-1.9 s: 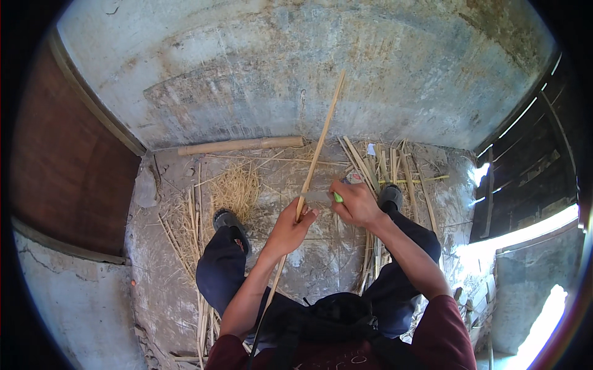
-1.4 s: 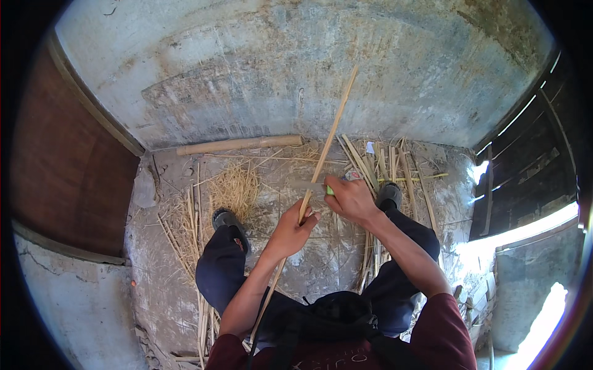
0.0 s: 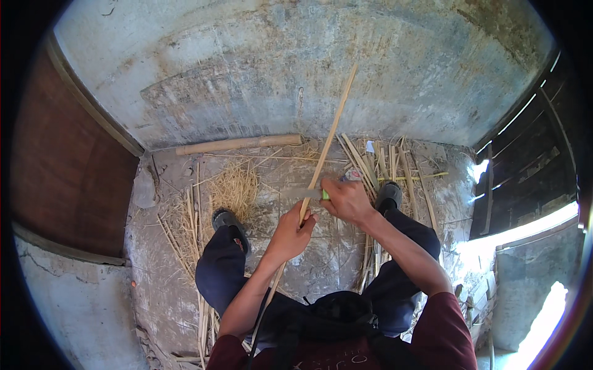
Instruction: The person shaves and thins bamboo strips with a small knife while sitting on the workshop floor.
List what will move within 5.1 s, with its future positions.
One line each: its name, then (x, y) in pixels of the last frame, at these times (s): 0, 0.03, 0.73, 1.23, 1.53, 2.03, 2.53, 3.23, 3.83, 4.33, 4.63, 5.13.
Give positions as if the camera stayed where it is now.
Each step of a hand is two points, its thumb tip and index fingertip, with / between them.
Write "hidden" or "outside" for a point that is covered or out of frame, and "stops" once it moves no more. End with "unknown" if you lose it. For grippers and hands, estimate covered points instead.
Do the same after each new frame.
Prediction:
small green-handled knife: (319, 194) (318, 196) (330, 176) (323, 184) (333, 197) (327, 184) (321, 189) (326, 179) (328, 190) (325, 182) (330, 178) (333, 176)
right hand: (321, 198)/(328, 185) (321, 197)/(328, 185) (334, 182)/(340, 175) (326, 191)/(331, 182) (330, 194)/(333, 185) (329, 190)/(333, 181) (327, 190)/(331, 183) (328, 186)/(333, 176) (327, 190)/(331, 182) (326, 189)/(332, 178) (332, 185)/(337, 176) (334, 182)/(339, 173)

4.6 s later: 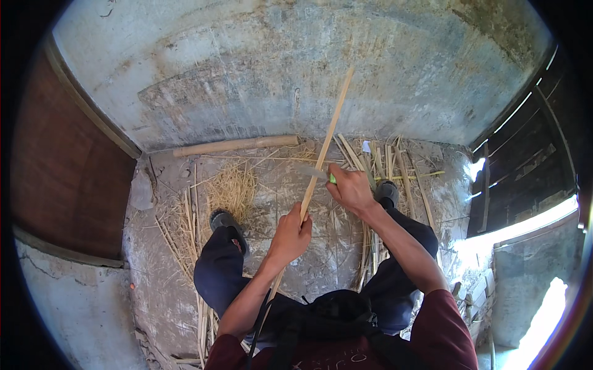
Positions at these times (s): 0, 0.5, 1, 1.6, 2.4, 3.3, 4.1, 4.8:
long bamboo strip: (308, 197) (312, 199) (308, 197) (310, 196) (316, 202) (315, 212) (315, 220) (309, 229)
small green-handled knife: (327, 177) (331, 175) (329, 170) (324, 181) (348, 152) (375, 129) (385, 124) (400, 130)
left hand: (311, 217)/(305, 218) (310, 220)/(305, 220) (307, 220)/(303, 217) (310, 219)/(305, 218) (311, 227)/(306, 224) (307, 236)/(302, 232) (305, 249)/(302, 239) (300, 258)/(297, 252)
right hand: (330, 184)/(335, 175) (332, 181)/(336, 172) (330, 179)/(336, 169) (331, 177)/(335, 167) (349, 160)/(356, 148) (370, 141)/(378, 137) (385, 132)/(392, 131) (396, 132)/(402, 131)

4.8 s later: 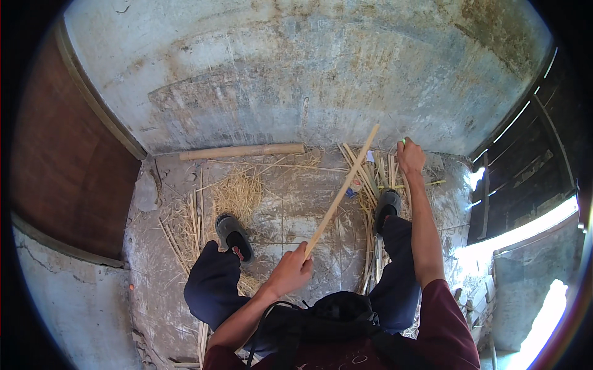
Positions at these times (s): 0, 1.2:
long bamboo strip: (320, 231) (320, 197)
small green-handled knife: (404, 140) (350, 180)
left hand: (310, 259)/(307, 253) (314, 199)/(327, 217)
right hand: (400, 141)/(406, 140) (350, 182)/(352, 173)

